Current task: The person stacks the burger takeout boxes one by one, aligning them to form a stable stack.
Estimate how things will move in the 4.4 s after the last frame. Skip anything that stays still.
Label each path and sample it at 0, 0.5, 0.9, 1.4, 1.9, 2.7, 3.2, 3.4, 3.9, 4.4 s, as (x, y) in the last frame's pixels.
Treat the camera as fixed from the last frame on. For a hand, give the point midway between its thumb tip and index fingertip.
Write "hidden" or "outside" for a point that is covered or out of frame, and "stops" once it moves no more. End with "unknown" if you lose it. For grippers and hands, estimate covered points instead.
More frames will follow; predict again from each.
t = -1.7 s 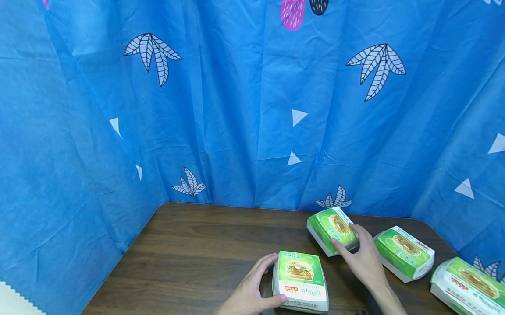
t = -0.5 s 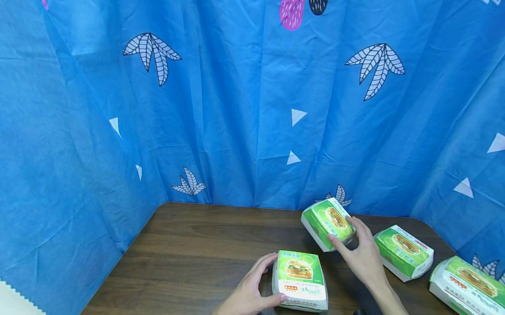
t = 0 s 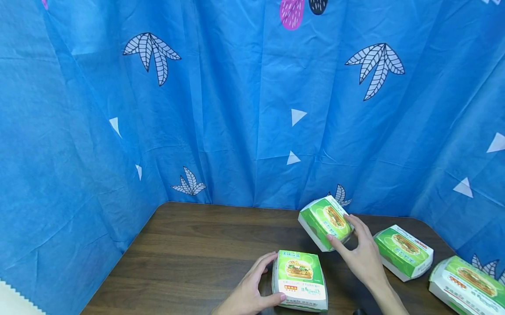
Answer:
green and white burger box: (325, 223) (321, 224) (317, 226) (311, 232) (306, 239) (305, 249) (305, 256) (306, 258) (305, 261) (304, 262)
right hand: (339, 227) (336, 227) (331, 230) (326, 235) (324, 241) (321, 253) (321, 258) (322, 260) (321, 264) (319, 264)

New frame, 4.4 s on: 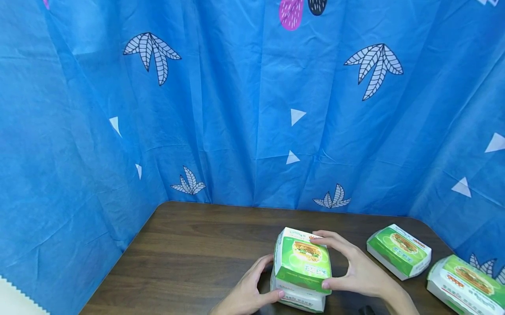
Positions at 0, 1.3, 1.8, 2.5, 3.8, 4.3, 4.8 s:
left hand: (281, 275) (278, 273) (279, 262) (285, 254) stops
right hand: (318, 263) (315, 267) (316, 268) (315, 268) (333, 241) (341, 233) (353, 224)

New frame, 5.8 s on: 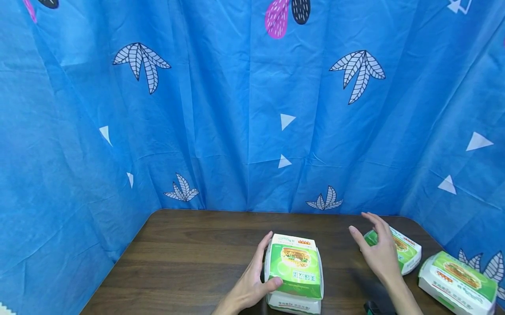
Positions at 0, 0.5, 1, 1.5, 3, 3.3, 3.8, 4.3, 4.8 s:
right hand: (360, 221) (368, 224) (374, 227) (378, 230) (377, 240) (376, 240) (377, 239) (381, 240) (381, 240)

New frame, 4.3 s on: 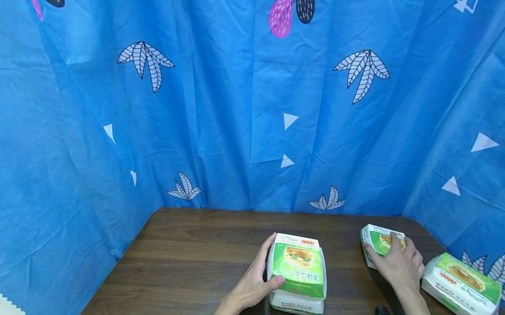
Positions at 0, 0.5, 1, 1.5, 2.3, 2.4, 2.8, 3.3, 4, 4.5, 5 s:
green and white burger box: (387, 249) (386, 249) (384, 249) (382, 247) (380, 241) (380, 240) (378, 237) (375, 233) (369, 228) (362, 224) (353, 224)
right hand: (384, 240) (383, 241) (382, 240) (382, 238) (381, 233) (381, 232) (380, 229) (378, 225) (373, 221) (368, 217) (359, 217)

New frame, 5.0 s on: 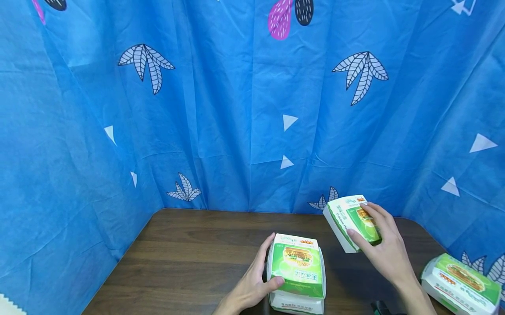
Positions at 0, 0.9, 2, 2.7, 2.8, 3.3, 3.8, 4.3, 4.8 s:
green and white burger box: (352, 224) (333, 232) (314, 244) (308, 246) (306, 247) (305, 248) stops
left hand: (278, 258) (280, 258) (280, 259) (281, 258) (281, 258) (276, 251) (287, 242) (294, 240) (289, 240)
right hand: (358, 218) (338, 232) (320, 246) (315, 249) (314, 249) (313, 250) (313, 250) (316, 248) (316, 246)

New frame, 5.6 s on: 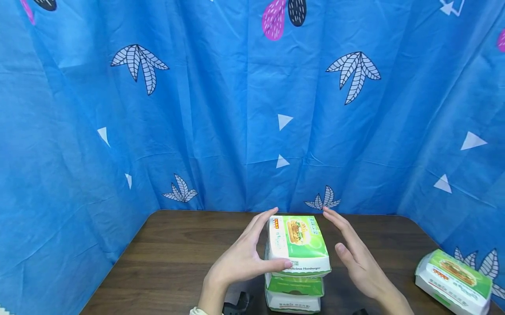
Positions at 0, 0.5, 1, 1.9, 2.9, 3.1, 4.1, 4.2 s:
right hand: (332, 229) (349, 234) (365, 242) (400, 252) (442, 263) (449, 266) (460, 279) (460, 281)

